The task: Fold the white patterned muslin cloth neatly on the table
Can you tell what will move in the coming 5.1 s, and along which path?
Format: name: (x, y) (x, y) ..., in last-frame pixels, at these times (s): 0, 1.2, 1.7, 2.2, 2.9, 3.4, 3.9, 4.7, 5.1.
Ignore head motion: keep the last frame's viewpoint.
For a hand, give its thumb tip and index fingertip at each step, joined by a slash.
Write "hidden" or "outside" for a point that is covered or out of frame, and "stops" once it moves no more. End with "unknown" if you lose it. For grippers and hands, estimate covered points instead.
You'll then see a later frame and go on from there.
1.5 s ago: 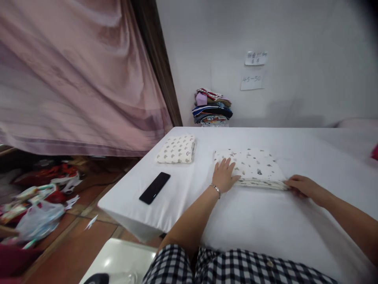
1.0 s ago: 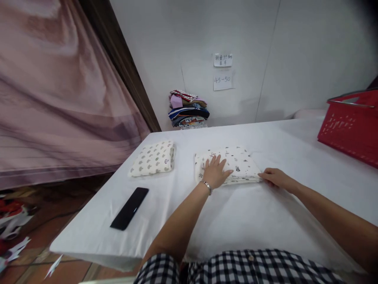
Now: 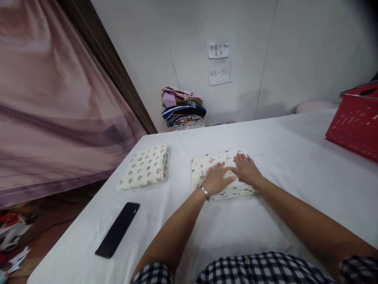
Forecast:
white muslin cloth with small mixed prints: (223, 174) (228, 174) (227, 175) (229, 174) (229, 175) (228, 174) (220, 168) stops
left hand: (234, 178)/(231, 168) (211, 167)/(205, 160) unknown
right hand: (231, 168)/(233, 158) (246, 151)/(248, 154) (242, 150)/(246, 153) (237, 149)/(236, 144) (228, 160)/(230, 153) (240, 153)/(240, 147) (235, 154)/(235, 148) (237, 187)/(229, 177) (238, 188)/(229, 179)

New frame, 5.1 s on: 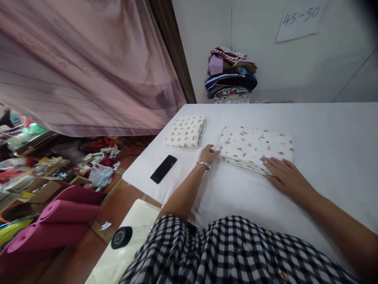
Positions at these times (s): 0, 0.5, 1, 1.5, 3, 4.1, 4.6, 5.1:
left hand: (219, 151)/(214, 146) (239, 159)/(240, 160) (244, 162)/(245, 163) (247, 163)/(247, 163) (224, 155)/(224, 154) (236, 159)/(237, 156) (236, 157)/(237, 156) (239, 160)/(241, 160)
right hand: (269, 175)/(262, 164) (259, 166)/(254, 165) (261, 163)/(257, 166) (261, 162)/(256, 165) (258, 164)/(258, 168) (256, 164)/(254, 166) stops

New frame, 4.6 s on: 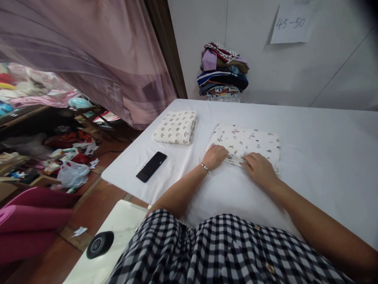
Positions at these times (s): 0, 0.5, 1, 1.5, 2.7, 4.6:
white muslin cloth with small mixed prints: (245, 146) (245, 146) (245, 146) (244, 146) (242, 144) (257, 140)
left hand: (228, 155)/(228, 154) (231, 157)/(233, 158) (230, 159)/(229, 160) (228, 160)/(228, 157) (227, 145)/(225, 137) (232, 140)/(222, 133)
right hand: (243, 163)/(242, 161) (244, 162)/(243, 162) (243, 163)/(241, 160) (242, 165)/(239, 162) (261, 157)/(260, 149) (289, 144)/(298, 140)

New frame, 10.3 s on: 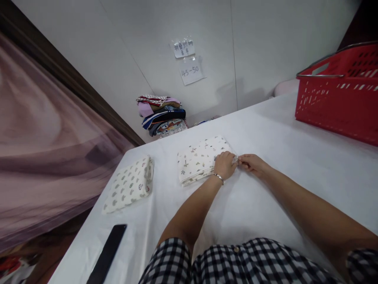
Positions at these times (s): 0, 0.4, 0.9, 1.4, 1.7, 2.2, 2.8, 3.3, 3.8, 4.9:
left hand: (237, 163)/(235, 159) (232, 155)/(232, 154) (234, 158)/(234, 156) (237, 162)/(236, 158) (239, 164)/(236, 157) (231, 154)/(230, 152) (234, 159)/(235, 155) (234, 159)/(235, 155) (235, 161)/(236, 158) (188, 184)/(186, 177)

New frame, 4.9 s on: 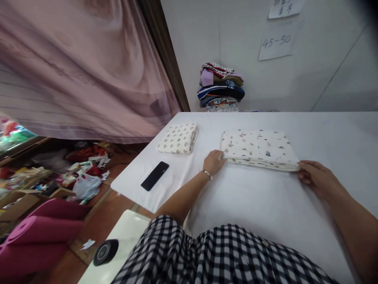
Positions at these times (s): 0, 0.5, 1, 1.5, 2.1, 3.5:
white muslin cloth with small mixed prints: (258, 148) (256, 149) (254, 146) (253, 147) (256, 150) (251, 156)
left hand: (226, 160)/(225, 154) (226, 154)/(222, 158) (224, 155)/(221, 159) (224, 155)/(220, 157) (227, 153)/(223, 153) (245, 157)/(242, 150)
right hand: (296, 164)/(300, 164) (295, 162)/(297, 160) (292, 162)/(296, 159) (290, 164)/(293, 164) (292, 167)/(297, 172) (259, 158)/(264, 149)

